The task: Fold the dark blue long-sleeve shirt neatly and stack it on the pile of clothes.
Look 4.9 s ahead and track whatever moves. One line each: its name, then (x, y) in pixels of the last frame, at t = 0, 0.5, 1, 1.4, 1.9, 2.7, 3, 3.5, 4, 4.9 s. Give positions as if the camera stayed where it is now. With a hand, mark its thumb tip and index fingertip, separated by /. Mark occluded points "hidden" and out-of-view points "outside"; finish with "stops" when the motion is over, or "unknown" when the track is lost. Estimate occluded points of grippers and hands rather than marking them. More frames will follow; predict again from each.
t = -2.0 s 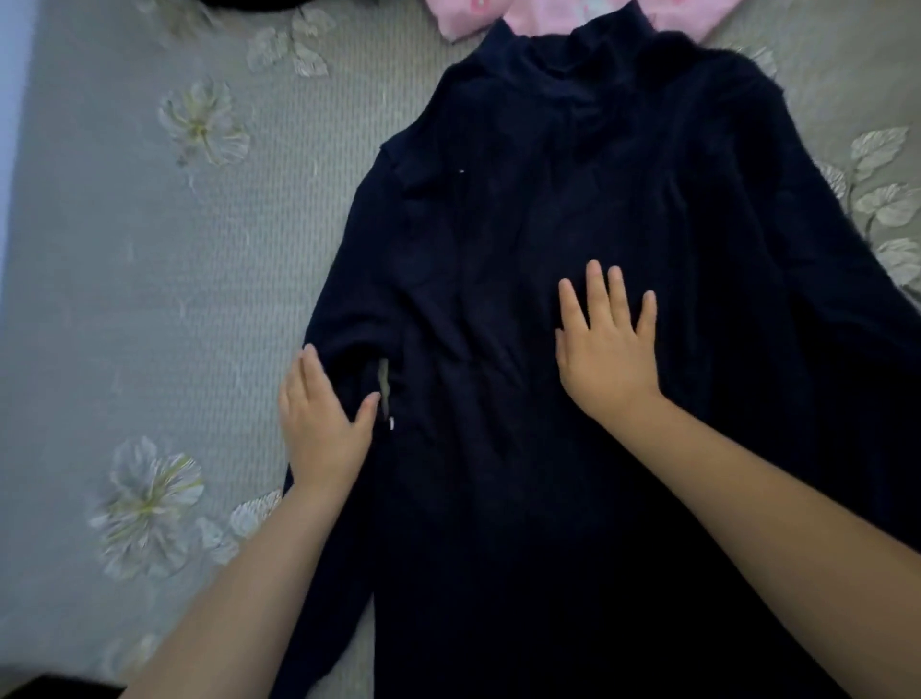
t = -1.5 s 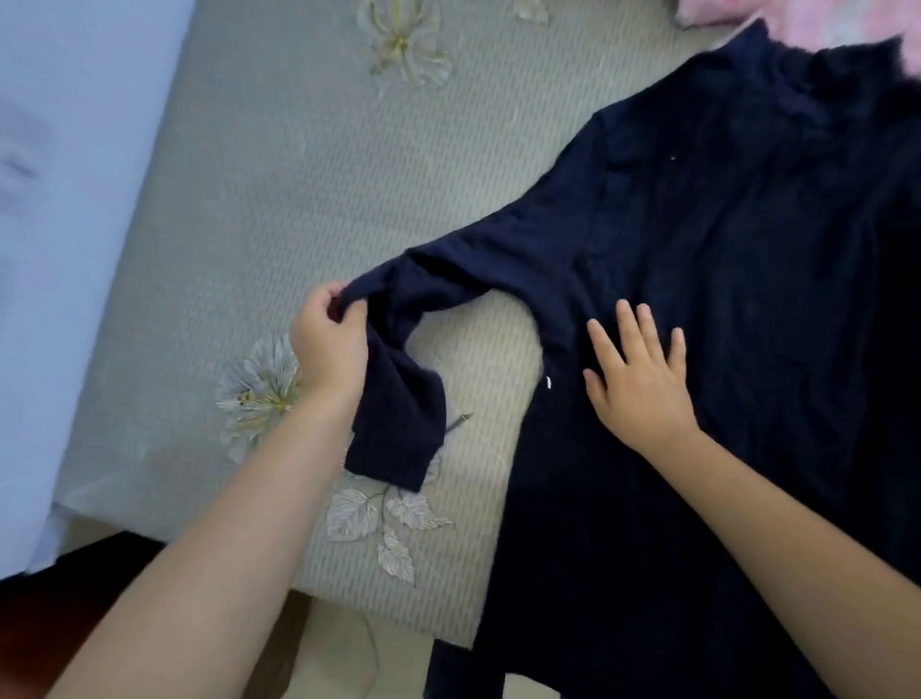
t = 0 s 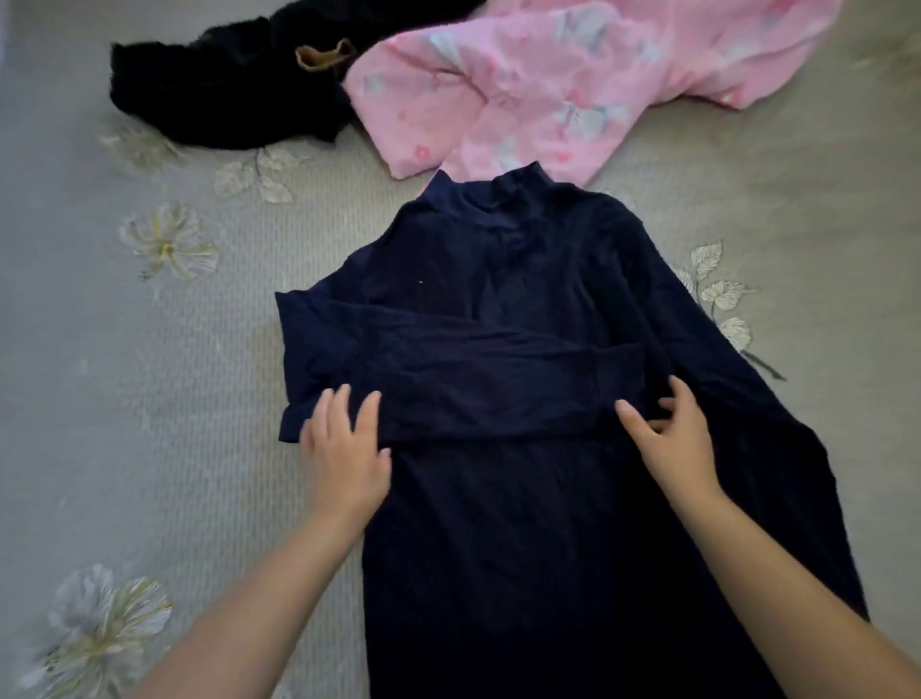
dark blue long-sleeve shirt: (504, 454) (499, 448) (542, 482) (522, 453) (560, 422) (523, 437) (522, 444) (523, 420) (523, 420) (528, 454)
left hand: (380, 471)/(368, 413) (318, 466)/(342, 415) (498, 404)/(492, 367) (603, 345)/(565, 315) (586, 311)/(551, 283) (326, 344)/(309, 340) (326, 360)/(298, 355) (500, 615)/(467, 570) (492, 630)/(462, 566) outside/(547, 650)
right hand: (616, 401)/(663, 375) (675, 287)/(683, 287) (755, 463)/(793, 465) outside (857, 202)/(891, 122) (674, 385)/(636, 344) (639, 383)/(630, 338) (609, 603)/(608, 563) (611, 618)/(610, 557) outside/(774, 690)

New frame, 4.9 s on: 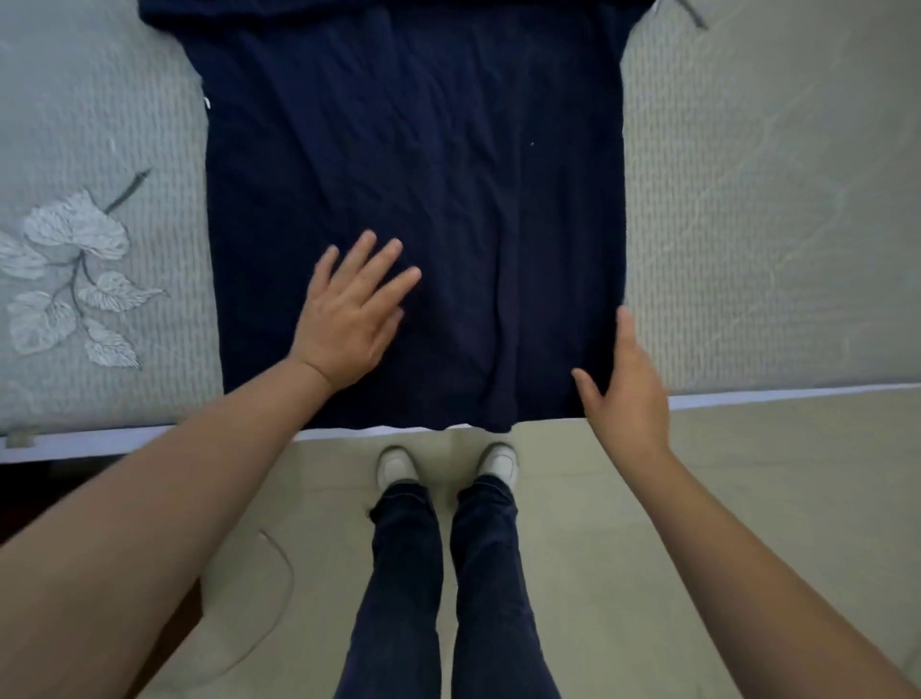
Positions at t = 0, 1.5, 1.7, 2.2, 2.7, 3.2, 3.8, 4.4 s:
dark blue long-sleeve shirt: (417, 101) (438, 101) (435, 150) (408, 230) (414, 99) (408, 73) (410, 71) (428, 83)
left hand: (398, 299)/(405, 259) (282, 434)/(297, 370) (245, 471)/(289, 407) (103, 484)/(148, 433) outside outside (317, 67)/(297, 32) (421, 8)/outside
right hand: (574, 369)/(615, 311) (712, 394)/(664, 351) (666, 448)/(607, 398) (747, 427)/(710, 417) outside outside (549, 53)/(565, 45) (584, 127)/(638, 114)

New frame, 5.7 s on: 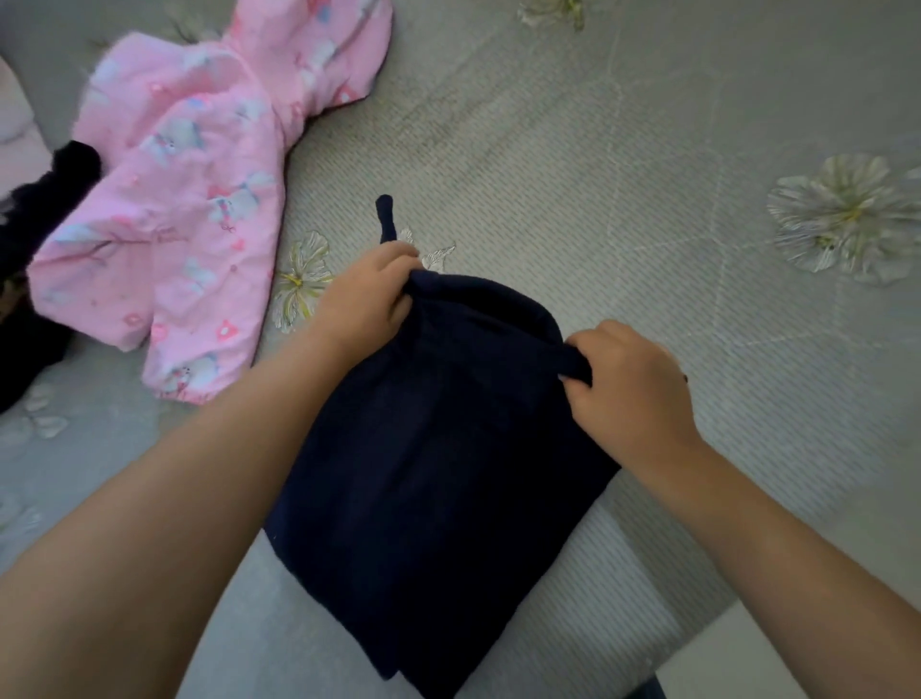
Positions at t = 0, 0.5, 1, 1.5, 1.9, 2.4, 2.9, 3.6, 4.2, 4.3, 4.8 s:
dark blue long-sleeve shirt: (439, 461) (404, 506) (381, 498) (375, 493) (328, 507) outside hidden hidden hidden hidden hidden
left hand: (404, 289)/(412, 278) (246, 531)/(272, 506) (266, 615)/(284, 529) (317, 541)/(341, 494) (269, 544)/(304, 489) outside unknown
right hand: (578, 380)/(582, 379) (422, 690)/(395, 674) outside/(384, 592) (421, 651)/(410, 580) (385, 586)/(372, 533) outside unknown

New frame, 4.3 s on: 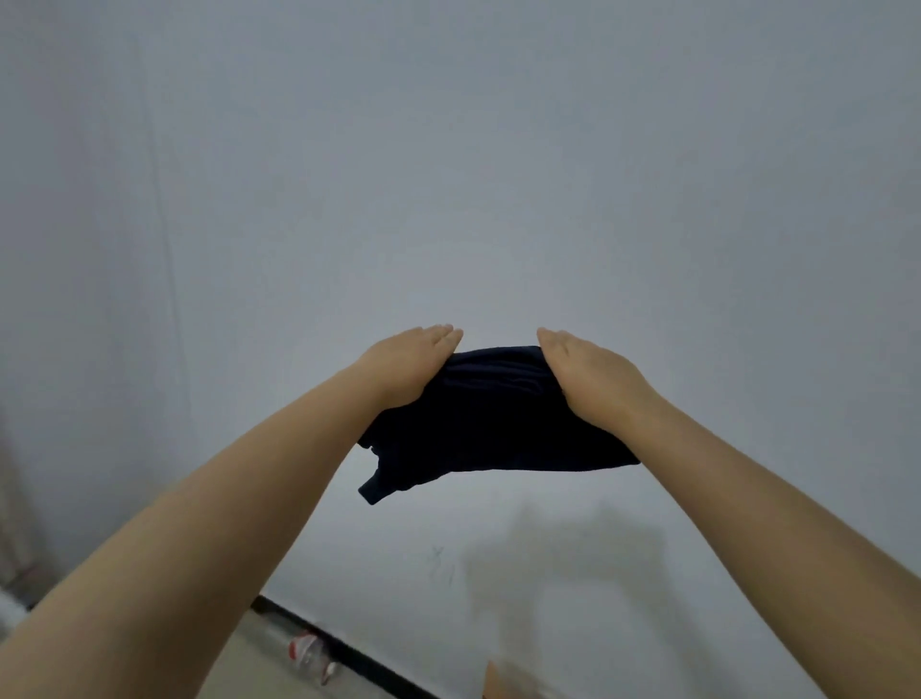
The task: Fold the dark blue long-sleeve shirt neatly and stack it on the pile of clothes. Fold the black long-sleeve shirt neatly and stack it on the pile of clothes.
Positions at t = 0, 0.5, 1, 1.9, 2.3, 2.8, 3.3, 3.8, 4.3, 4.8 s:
dark blue long-sleeve shirt: (492, 414) (336, 354) (184, 397) outside outside outside outside hidden hidden hidden
left hand: (427, 354)/(458, 315) (300, 316)/(312, 292) (143, 353)/(147, 327) outside outside outside outside (228, 491)/(242, 497) (395, 551)/(422, 557) outside
right hand: (565, 370)/(537, 320) (376, 317)/(358, 291) (218, 345)/(197, 325) outside outside outside outside (163, 493)/(153, 529) (327, 621)/(314, 681) outside

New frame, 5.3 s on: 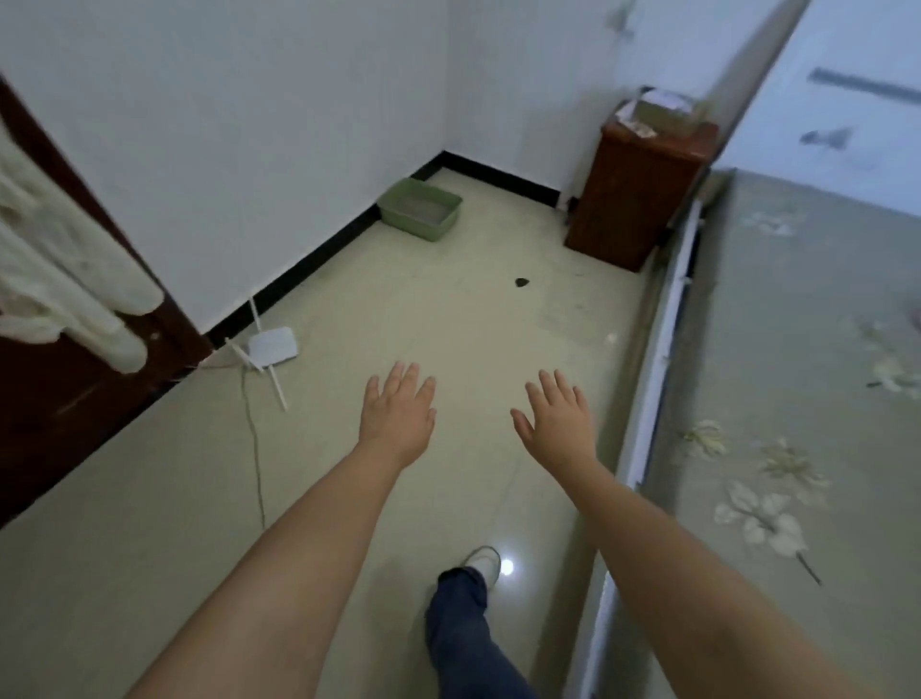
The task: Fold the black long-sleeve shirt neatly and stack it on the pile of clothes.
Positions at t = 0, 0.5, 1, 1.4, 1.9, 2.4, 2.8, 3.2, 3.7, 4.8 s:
black long-sleeve collared shirt: outside outside outside outside outside outside outside outside (818, 293) (778, 296)
left hand: (432, 400)/(431, 365) (601, 195)/(607, 177) (727, 160)/(744, 153) (838, 184)/(856, 183) (902, 224)/(918, 228) (910, 273)/(905, 279) (912, 273)/(909, 280) (878, 281)/(905, 284) (770, 278)/(760, 278) (761, 232)/(758, 244)
right hand: (513, 408)/(531, 403) (653, 221)/(668, 233) (778, 186)/(760, 228) (856, 237)/(864, 255) outside outside outside (855, 286)/(855, 289) (764, 315)/(751, 322) (812, 282)/(807, 284)

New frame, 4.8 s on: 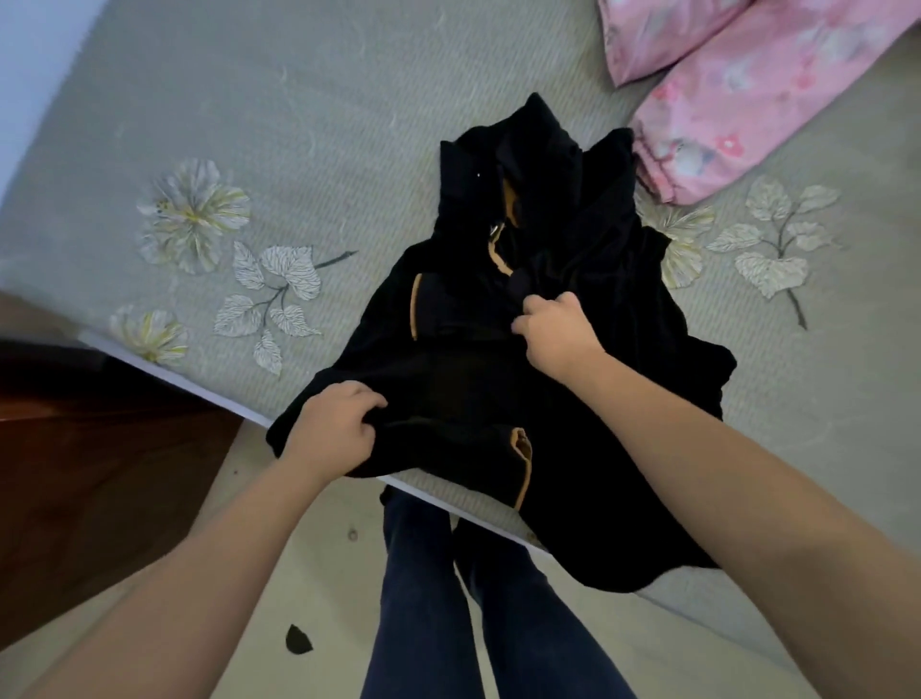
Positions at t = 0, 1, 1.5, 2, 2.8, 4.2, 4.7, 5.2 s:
black long-sleeve collared shirt: (525, 375) (562, 376) (564, 398) (645, 326) hidden outside (191, 43) (371, 181)
left hand: (363, 417)/(378, 399) (349, 320)/(343, 336) (385, 325)/(374, 322) outside/(501, 14) unknown
right hand: (534, 327)/(511, 318) (698, 311)/(702, 311) (578, 279)/(580, 260) (793, 69)/(789, 90) unknown

